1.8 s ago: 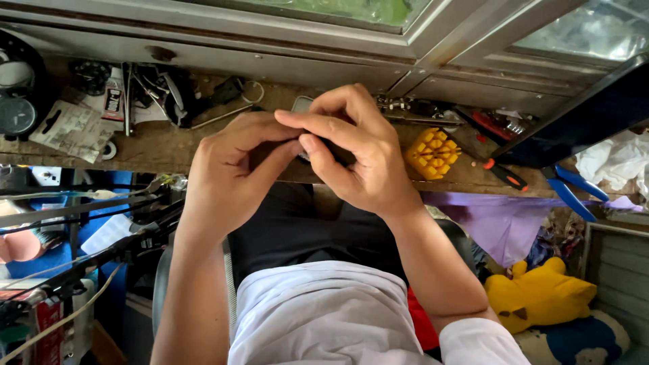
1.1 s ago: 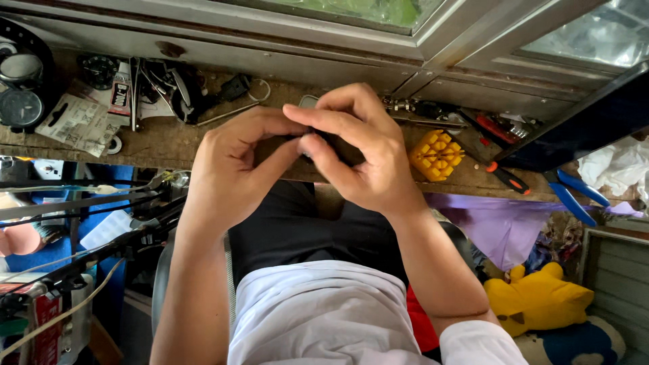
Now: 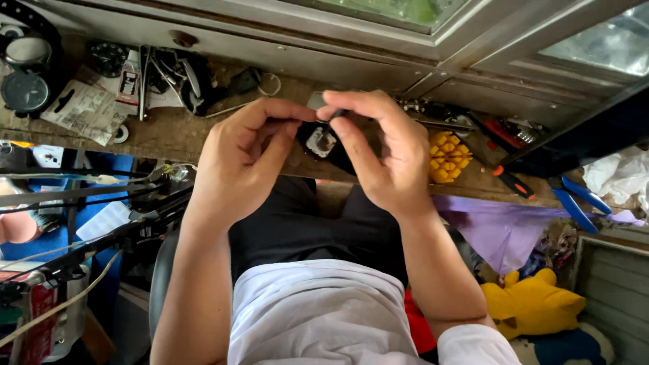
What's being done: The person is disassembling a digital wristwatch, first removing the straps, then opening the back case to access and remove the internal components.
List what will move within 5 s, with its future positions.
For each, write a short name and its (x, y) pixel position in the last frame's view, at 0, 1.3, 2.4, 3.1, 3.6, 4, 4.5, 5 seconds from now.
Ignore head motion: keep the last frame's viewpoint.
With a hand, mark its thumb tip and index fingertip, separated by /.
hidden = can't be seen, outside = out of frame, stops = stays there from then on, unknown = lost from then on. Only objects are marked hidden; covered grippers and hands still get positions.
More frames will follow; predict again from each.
black digital wristwatch: (320, 141) (309, 147) (311, 146) (309, 144) (310, 146) (313, 148) stops
small black precision screwdriver: hidden hidden hidden hidden hidden (315, 140) (318, 137) (327, 133)
left hand: (287, 128)/(313, 119) (307, 152)/(322, 143) (322, 152)/(322, 143) (323, 152)/(315, 138) (321, 152)/(315, 139) (313, 149)/(318, 142) (307, 147)/(314, 134) (308, 145)/(317, 132)
right hand: (337, 119)/(328, 100) (319, 141)/(317, 127) (322, 143)/(310, 121) (318, 139)/(315, 129) (317, 142)/(313, 131) (321, 135)/(313, 130) (321, 134)/(314, 122) (326, 136)/(316, 123)

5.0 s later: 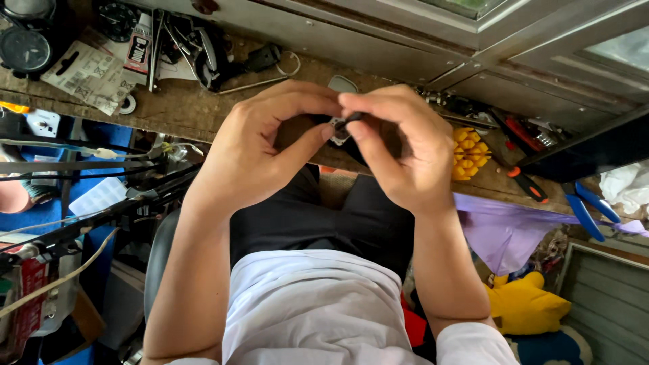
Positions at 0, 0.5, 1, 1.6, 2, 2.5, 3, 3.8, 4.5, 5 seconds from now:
small black precision screwdriver: (353, 118) (369, 122) (368, 127) (370, 133) hidden hidden hidden hidden hidden (354, 129)
left hand: (331, 129)/(341, 116) (330, 135)/(349, 132) (330, 137)/(350, 139) (334, 136)/(351, 136) (342, 143)/(352, 136) (347, 141)/(353, 137) (355, 141)/(352, 133) (357, 140)/(353, 134) (353, 141)/(352, 132) (323, 160)/(354, 124)
right hand: (351, 121)/(343, 106) (371, 123)/(362, 108) (370, 128)/(368, 118) (368, 134)/(364, 122) (351, 146)/(360, 127) (360, 135)/(359, 127) (356, 135)/(362, 122) (359, 137)/(371, 130) (360, 128)/(365, 111) (358, 144)/(356, 145)

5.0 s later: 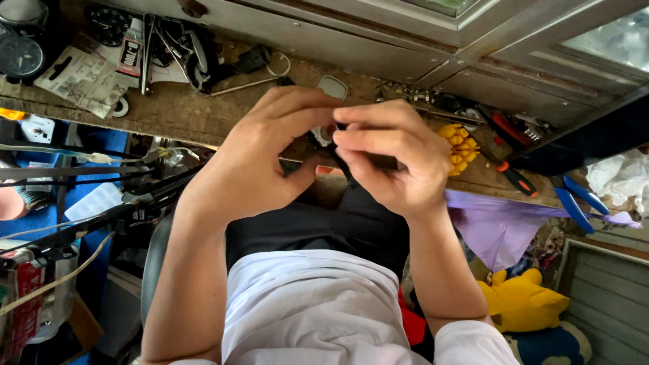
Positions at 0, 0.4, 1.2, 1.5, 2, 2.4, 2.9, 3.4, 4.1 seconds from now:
black digital wristwatch: (323, 134) (326, 130) (334, 121) stops
small black precision screwdriver: (341, 127) (349, 127) (363, 127) (355, 131) (354, 130) (370, 118) (370, 97) (365, 96) (360, 97)
left hand: (313, 159)/(342, 122) (319, 156)/(337, 115) (324, 140)/(334, 115) (315, 127)/(336, 113) (316, 120)/(334, 105) (317, 124)/(336, 107) (323, 118)/(337, 108) stops
right hand: (345, 141)/(343, 142) (350, 130)/(349, 128) (367, 130)/(376, 116) (362, 132)/(373, 126) (362, 132)/(368, 125) (383, 122)/(394, 108) (377, 101)/(389, 84) (373, 99)/(385, 81) (369, 100)/(379, 81)

